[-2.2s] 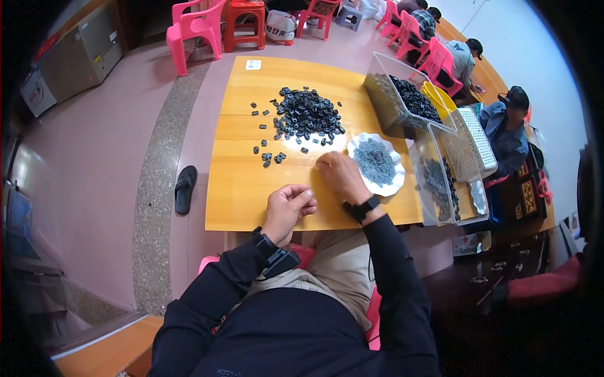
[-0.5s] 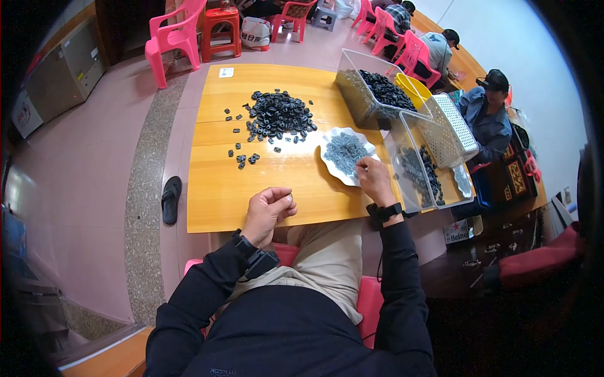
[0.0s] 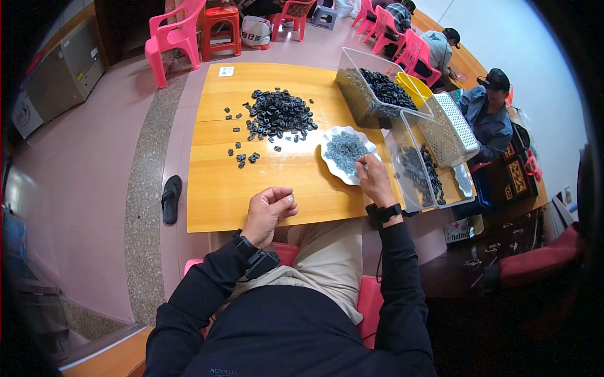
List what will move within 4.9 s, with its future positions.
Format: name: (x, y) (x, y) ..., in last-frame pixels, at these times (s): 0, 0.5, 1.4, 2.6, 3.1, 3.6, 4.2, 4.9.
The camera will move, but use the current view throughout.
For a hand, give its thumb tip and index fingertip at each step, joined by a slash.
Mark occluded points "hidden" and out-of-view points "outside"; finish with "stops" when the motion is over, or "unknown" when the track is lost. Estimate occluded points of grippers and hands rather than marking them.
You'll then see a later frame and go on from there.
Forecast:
tiny metal spring: hidden hidden (315, 190) (300, 196) (300, 197) (301, 198) (302, 197) hidden
right hand: (359, 164)/(361, 163) (357, 164)/(357, 161) (318, 189)/(315, 190) (304, 198)/(301, 197) (304, 199)/(301, 199) stops

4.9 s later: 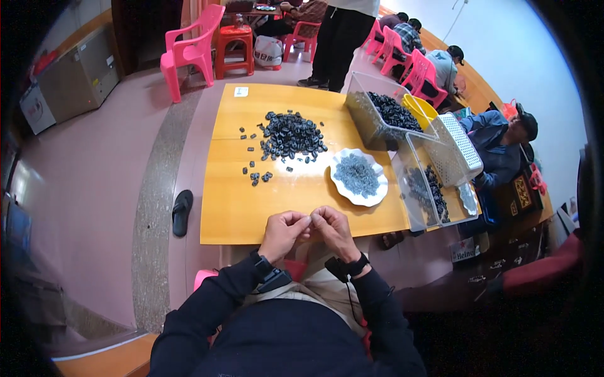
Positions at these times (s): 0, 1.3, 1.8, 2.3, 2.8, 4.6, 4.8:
tiny metal spring: hidden (360, 181) (313, 217) stops
right hand: (314, 216)/(312, 220) (361, 185)/(360, 182) (316, 219)/(313, 217) (318, 218)/(316, 217) (317, 218)/(315, 218) stops

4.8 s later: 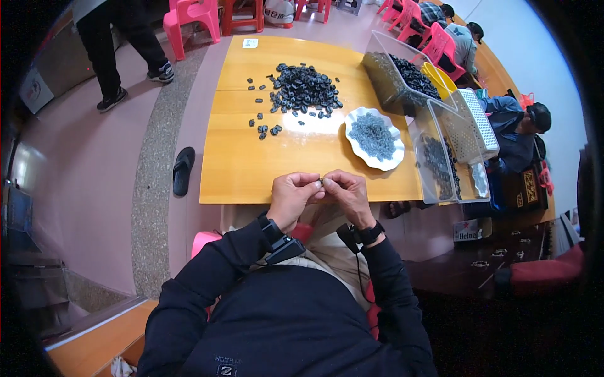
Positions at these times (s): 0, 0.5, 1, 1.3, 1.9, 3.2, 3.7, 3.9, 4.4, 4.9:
small black plastic insert: (321, 181) (321, 178) (316, 172) (313, 171) (311, 170) (308, 169) (308, 169) (308, 169) (312, 173) (313, 173)
black oval plastic shell: hidden hidden (339, 104) (339, 104) (340, 105) (334, 160) (325, 168) stops
left hand: (319, 182)/(321, 177) (319, 182)/(321, 175) (313, 176)/(314, 169) (310, 174)/(311, 168) (309, 172)/(309, 168) (305, 172)/(305, 167) (305, 171)/(305, 167) (304, 171)/(306, 167) (307, 174)/(308, 169) (308, 174)/(310, 170)
right hand: (326, 181)/(323, 182) (329, 179)/(325, 180) (331, 176)/(327, 178) (357, 123)/(358, 121) (344, 107)/(345, 105) (337, 165)/(334, 154) (326, 175)/(324, 163) stops

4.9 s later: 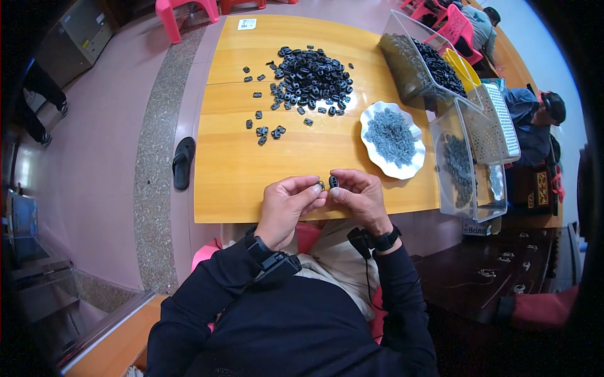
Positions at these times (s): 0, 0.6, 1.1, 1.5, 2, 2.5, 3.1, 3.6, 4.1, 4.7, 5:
small black plastic insert: (321, 185) (321, 185) (320, 184) (333, 201) (336, 205) (332, 199) (319, 181) (320, 185) stops
left hand: (315, 187)/(318, 180) (316, 188)/(317, 180) (315, 188)/(317, 180) (327, 200)/(326, 179) (330, 203)/(331, 181) (326, 199)/(329, 181) (313, 184)/(317, 178) stops

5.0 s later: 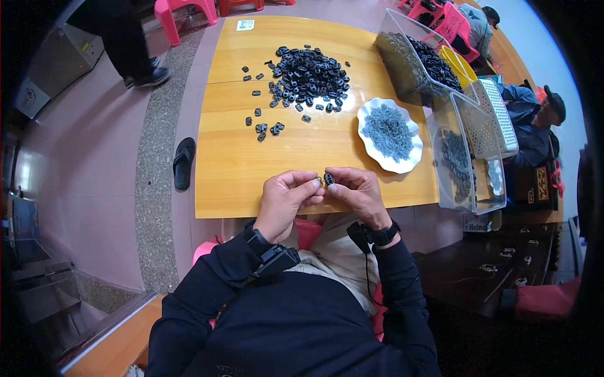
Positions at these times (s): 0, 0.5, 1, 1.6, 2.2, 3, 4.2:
black oval plastic shell: (328, 179) (330, 181) (330, 180) (328, 183) (328, 183) (329, 186) (333, 192)
right hand: (332, 187)/(327, 171) (332, 188)/(328, 172) (332, 189)/(328, 173) (331, 192)/(326, 176) (331, 192)/(327, 175) (332, 195)/(327, 179) (336, 201)/(331, 185)

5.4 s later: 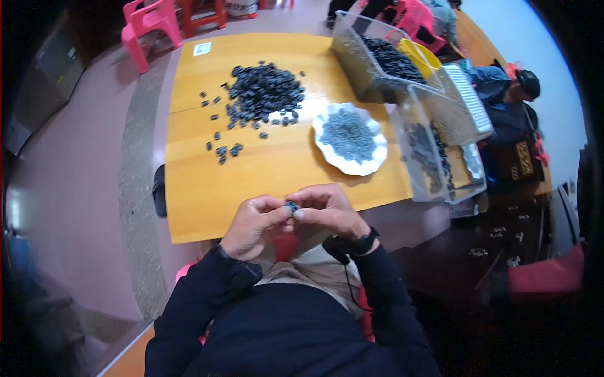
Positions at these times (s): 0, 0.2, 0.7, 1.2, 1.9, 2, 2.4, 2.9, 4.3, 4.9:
black oval plastic shell: (293, 207) (291, 207) (357, 174) hidden hidden hidden hidden hidden hidden hidden
small black plastic insert: (293, 122) (293, 122) (293, 122) (293, 122) (295, 123) (294, 123) (276, 185) hidden hidden (283, 198)
tiny metal spring: hidden hidden hidden hidden hidden hidden hidden hidden (355, 145) (290, 195)
left hand: (286, 210)/(289, 208) (284, 209)/(288, 205) (289, 208)/(293, 206) (285, 203)/(289, 201) (286, 202)/(288, 197) (285, 201)/(288, 197) (274, 191)/(279, 185) (274, 194)/(279, 195) (278, 198)/(279, 194) (277, 200)/(280, 193)
right hand: (298, 213)/(288, 201) (293, 217)/(287, 200) (361, 183)/(362, 171) (379, 148)/(380, 142) (302, 125)/(302, 121) (301, 125)/(301, 122) (283, 182)/(281, 179) (351, 151)/(352, 142) (353, 147)/(354, 146) (297, 195)/(293, 191)

